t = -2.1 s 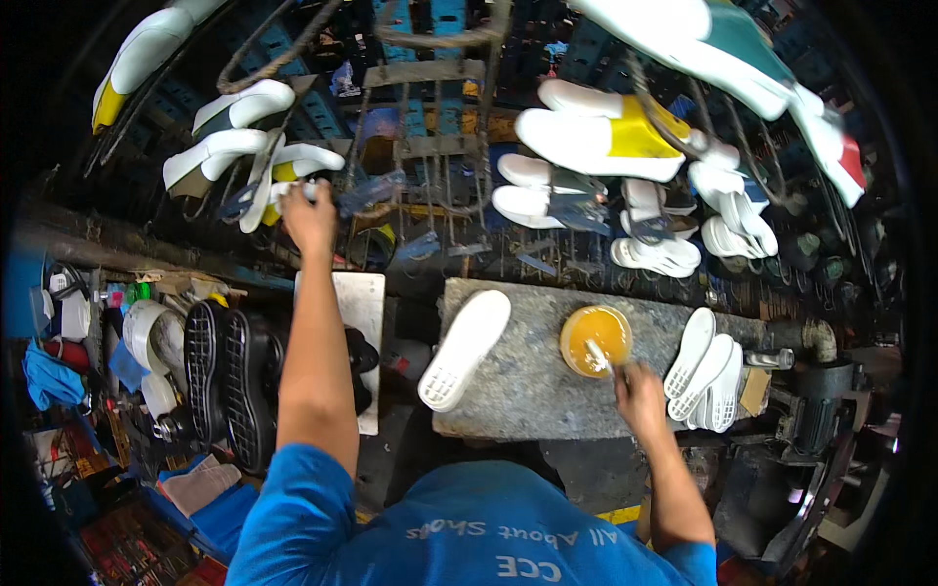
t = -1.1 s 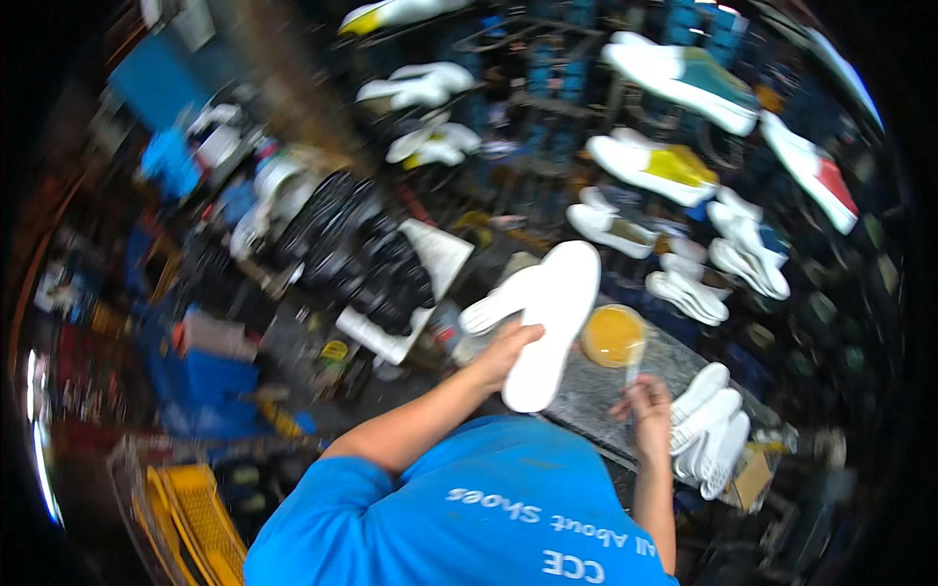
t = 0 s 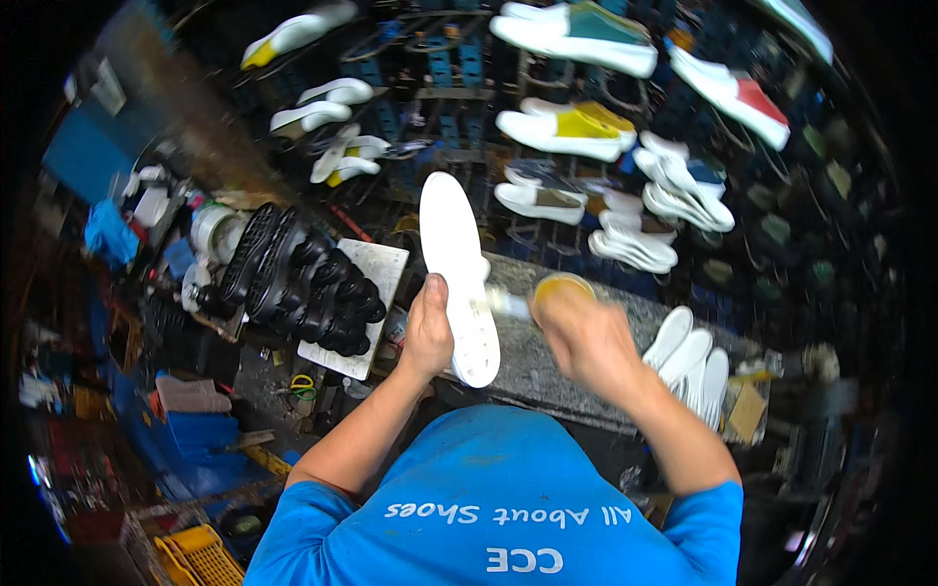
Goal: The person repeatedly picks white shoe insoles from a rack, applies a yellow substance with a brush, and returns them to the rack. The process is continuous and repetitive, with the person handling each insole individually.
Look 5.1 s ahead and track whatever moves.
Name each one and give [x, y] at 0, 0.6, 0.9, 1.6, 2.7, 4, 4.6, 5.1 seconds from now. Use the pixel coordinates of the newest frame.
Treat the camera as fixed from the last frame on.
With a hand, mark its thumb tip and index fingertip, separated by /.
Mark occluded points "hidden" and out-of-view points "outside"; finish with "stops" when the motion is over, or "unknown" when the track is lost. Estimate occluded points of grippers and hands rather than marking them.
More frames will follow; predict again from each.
small white glue brush: [509, 305] [563, 296] [598, 294] [527, 330] [521, 305] [551, 380] [571, 333] [581, 331]
white shoe sole: [459, 278] [473, 319] [480, 356] [491, 302] [467, 250] [363, 145] [350, 147] [350, 147]
left hand: [425, 273]/[471, 275] [492, 342]/[483, 310] [442, 344]/[475, 354] [469, 300]/[500, 293] [394, 252]/[481, 225] [350, 145]/[341, 151] [442, 330]/[434, 296] [435, 302]/[425, 292]
right hand: [546, 323]/[531, 303] [579, 309]/[574, 303] [614, 315]/[610, 304] [554, 352]/[546, 338] [545, 319]/[535, 300] [560, 398]/[561, 405] [594, 350]/[589, 343] [593, 350]/[592, 343]

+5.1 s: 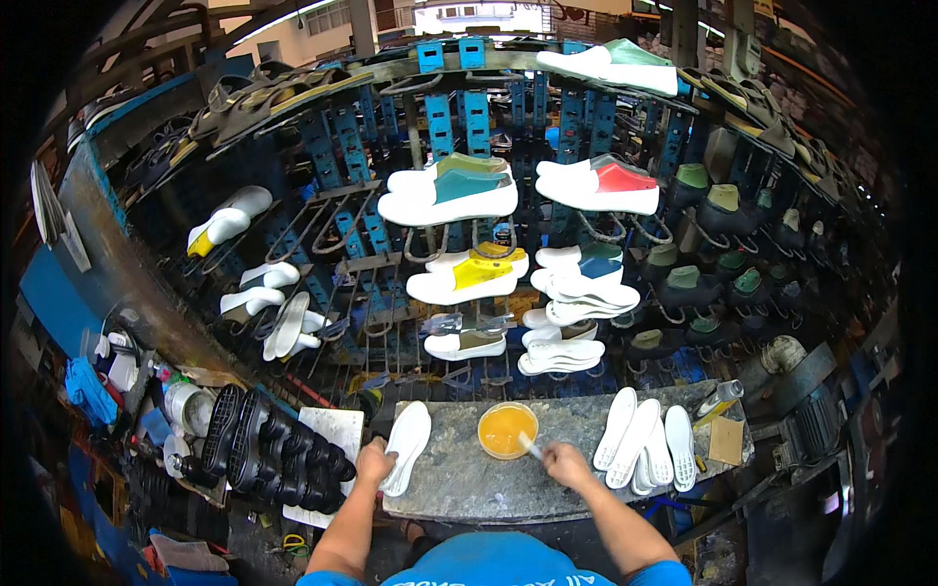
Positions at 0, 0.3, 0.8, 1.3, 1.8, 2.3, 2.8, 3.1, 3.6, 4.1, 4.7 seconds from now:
small white glue brush: [531, 447] [499, 442] [425, 393] [441, 411] [465, 437] [535, 429] [493, 481] [471, 466] [461, 508] [448, 475] [503, 491]
white shoe sole: [406, 447] [395, 440] [405, 447] [417, 435] [405, 434] [457, 503] [470, 494] [454, 471] [417, 449] [385, 416] [407, 419]
left hand: [395, 455]/[384, 448] [408, 454]/[413, 430] [397, 459]/[441, 446] [398, 440]/[436, 434] [427, 450]/[427, 440] [421, 483]/[460, 492] [444, 481]/[470, 480] [428, 470]/[457, 453] [389, 443]/[417, 416] [335, 424]/[373, 379] [346, 431]/[399, 392]
right hand: [546, 459]/[544, 453] [514, 460]/[510, 450] [460, 404]/[450, 394] [482, 428]/[472, 415] [496, 455]/[489, 450] [550, 440]/[546, 431] [512, 496]/[506, 489] [500, 479]/[494, 467] [492, 491]/[483, 486] [482, 484]/[471, 475] [435, 402]/[431, 390]

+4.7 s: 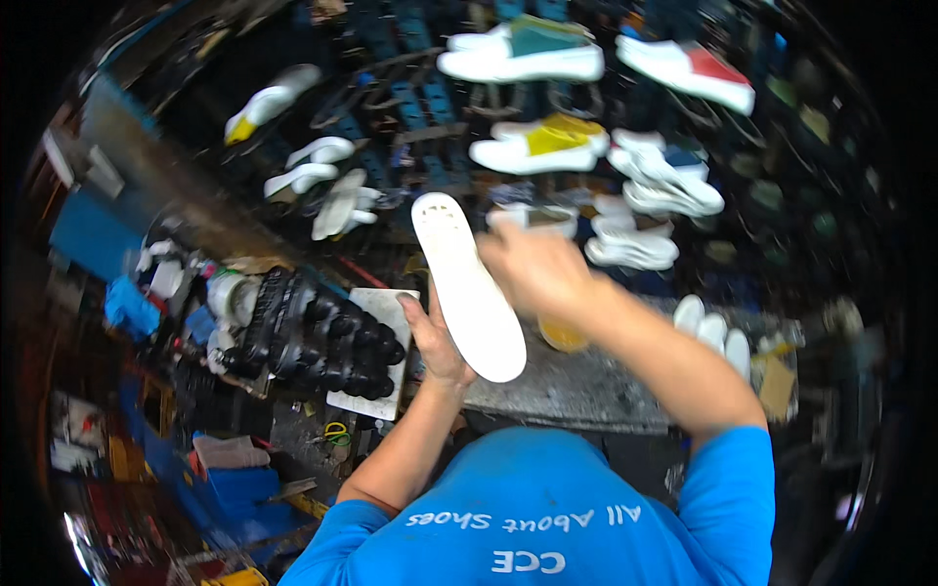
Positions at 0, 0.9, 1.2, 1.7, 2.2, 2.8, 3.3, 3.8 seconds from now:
small white glue brush: [560, 387] [609, 410] [585, 400] [591, 296] [608, 320] [550, 298] [512, 299] [512, 324]
white shoe sole: [469, 287] [291, 157] stops
white shoe sole: [458, 335] [458, 335] [458, 335] [458, 335] [467, 344] [525, 348] [488, 317] [450, 297]
left hand: [397, 303]/[461, 262] [283, 145]/[285, 151] [285, 149]/[279, 151] [425, 319]/[420, 305] [468, 359]/[461, 340] [509, 361]/[545, 357] [462, 322]/[494, 327] [468, 322]/[470, 311]
right hand: [502, 272]/[498, 258] [609, 420]/[607, 425] [589, 425]/[592, 417] [611, 313]/[607, 307] [616, 348]/[616, 337] [580, 323]/[576, 308] [552, 318]/[547, 310] [542, 348]/[532, 340]

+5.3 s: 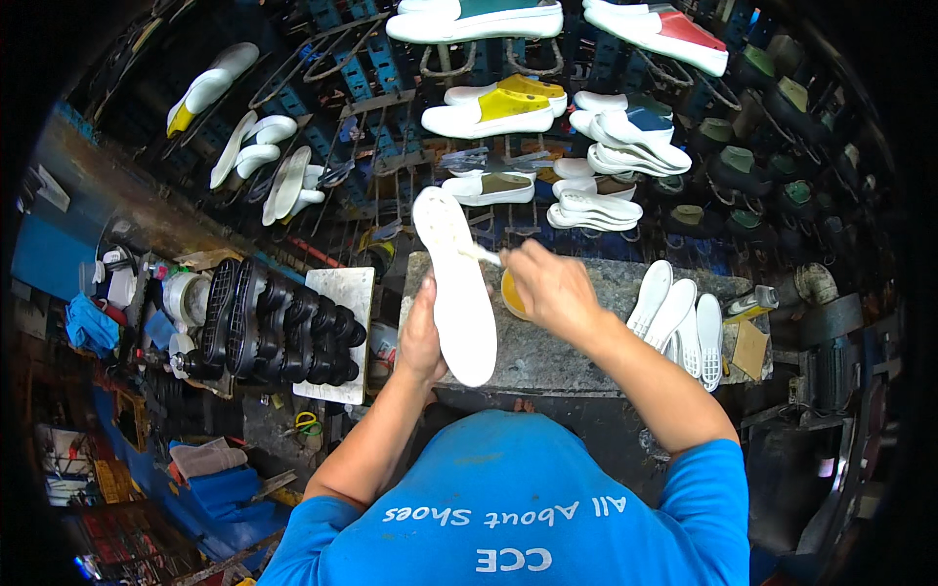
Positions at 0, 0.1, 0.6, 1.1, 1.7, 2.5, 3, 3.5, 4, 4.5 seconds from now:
small white glue brush: [481, 253] [480, 298] hidden hidden [505, 290] [495, 319] [577, 344] [630, 464] [640, 460] [555, 316]
white shoe sole: [457, 286] [434, 274] [431, 265] [402, 268] [251, 185] [248, 132] [244, 141] stops
white shoe sole: [648, 300] [648, 300] [648, 300] [648, 300] [648, 300] [648, 300] [648, 300] [642, 300] [657, 319] [421, 307]
white shoe sole: [670, 316] [670, 316] [670, 316] [670, 316] [670, 316] [670, 316] [670, 316] [670, 316] [670, 316] [422, 322]
left hand: [428, 279]/[465, 262] [403, 270]/[438, 244] [346, 287]/[434, 231] [329, 290]/[405, 235] [214, 174]/[246, 168] [245, 134]/[242, 137] [563, 275]/[562, 263] [642, 326]/[623, 289] [651, 347]/[635, 299] [426, 341]/[400, 312]
right hand: [521, 278]/[512, 266] [521, 319]/[512, 305] [497, 311]/[485, 290] [479, 330]/[464, 315] [516, 306]/[515, 309] [502, 340]/[501, 340] [584, 362]/[578, 362] [627, 480]/[620, 478] [636, 476]/[629, 474] [577, 335]/[571, 322]

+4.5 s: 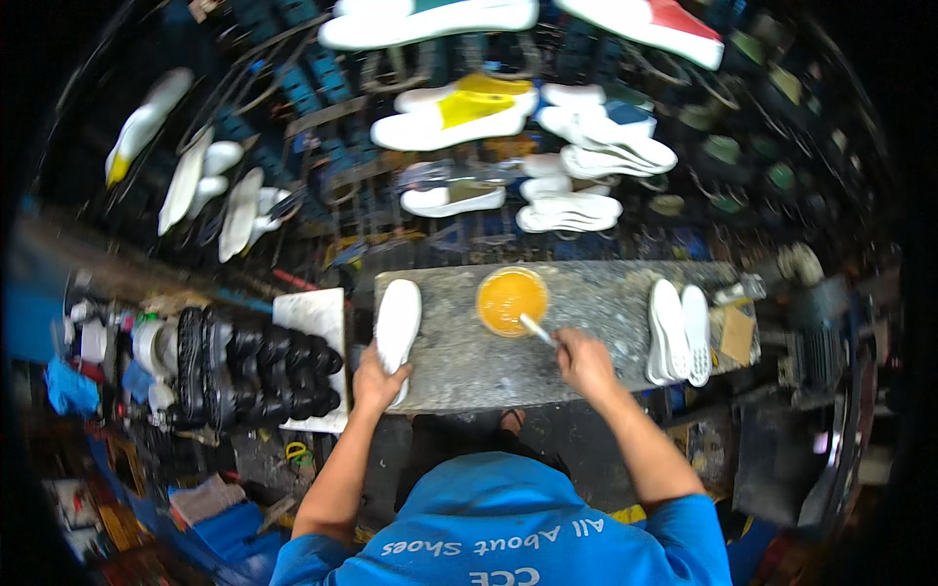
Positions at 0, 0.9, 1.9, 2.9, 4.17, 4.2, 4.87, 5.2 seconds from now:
small white glue brush: [538, 331] [500, 347] [431, 346] [554, 327] [464, 378] [465, 385] [396, 250] [469, 328]
white shoe sole: [396, 334] [379, 363] [379, 340] [450, 393] [390, 321] [385, 318] [419, 315] [283, 341]
left hand: [406, 368]/[374, 339] [376, 380]/[413, 351] [367, 362]/[406, 335] [422, 376]/[461, 377] [354, 339]/[380, 290] [350, 338]/[374, 287] [329, 356]/[409, 287] [223, 379]/[270, 311]
right hand: [563, 349]/[555, 336] [525, 375]/[515, 362] [499, 360]/[479, 347] [577, 339]/[568, 331] [514, 398]/[501, 387] [513, 403]/[501, 392] [454, 293]/[439, 268] [504, 345]/[496, 335]

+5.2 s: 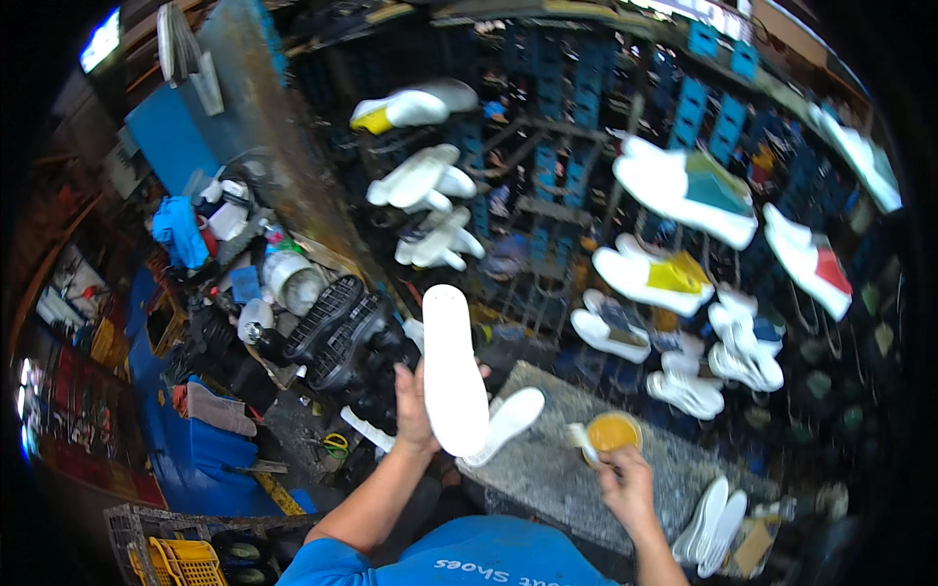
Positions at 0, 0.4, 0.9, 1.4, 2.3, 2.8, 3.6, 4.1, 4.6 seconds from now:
small white glue brush: [585, 444] [584, 417] [587, 484] [605, 436] [637, 449] [595, 390] [560, 436] [618, 434] [564, 508]
white shoe sole: [453, 369] [367, 118] [384, 104] stops
white shoe sole: [503, 425] [503, 425] [503, 425] [503, 425] [502, 424] [547, 408] [528, 390] [511, 431] [522, 477]
left hand: [392, 363]/[457, 340] [327, 85]/[370, 96] [369, 69]/[373, 81] [438, 201]/[456, 179] [505, 436]/[510, 427] [512, 420]/[561, 418] [504, 393]/[535, 402] [517, 452]/[521, 433] [513, 460]/[536, 473]
right hand: [601, 469]/[601, 459] [586, 439]/[585, 437] [578, 509]/[579, 508] [608, 458]/[607, 456] [634, 473]/[638, 465] [615, 436]/[616, 418] [589, 461]/[585, 447] [629, 452]/[626, 446] [577, 525]/[574, 520]

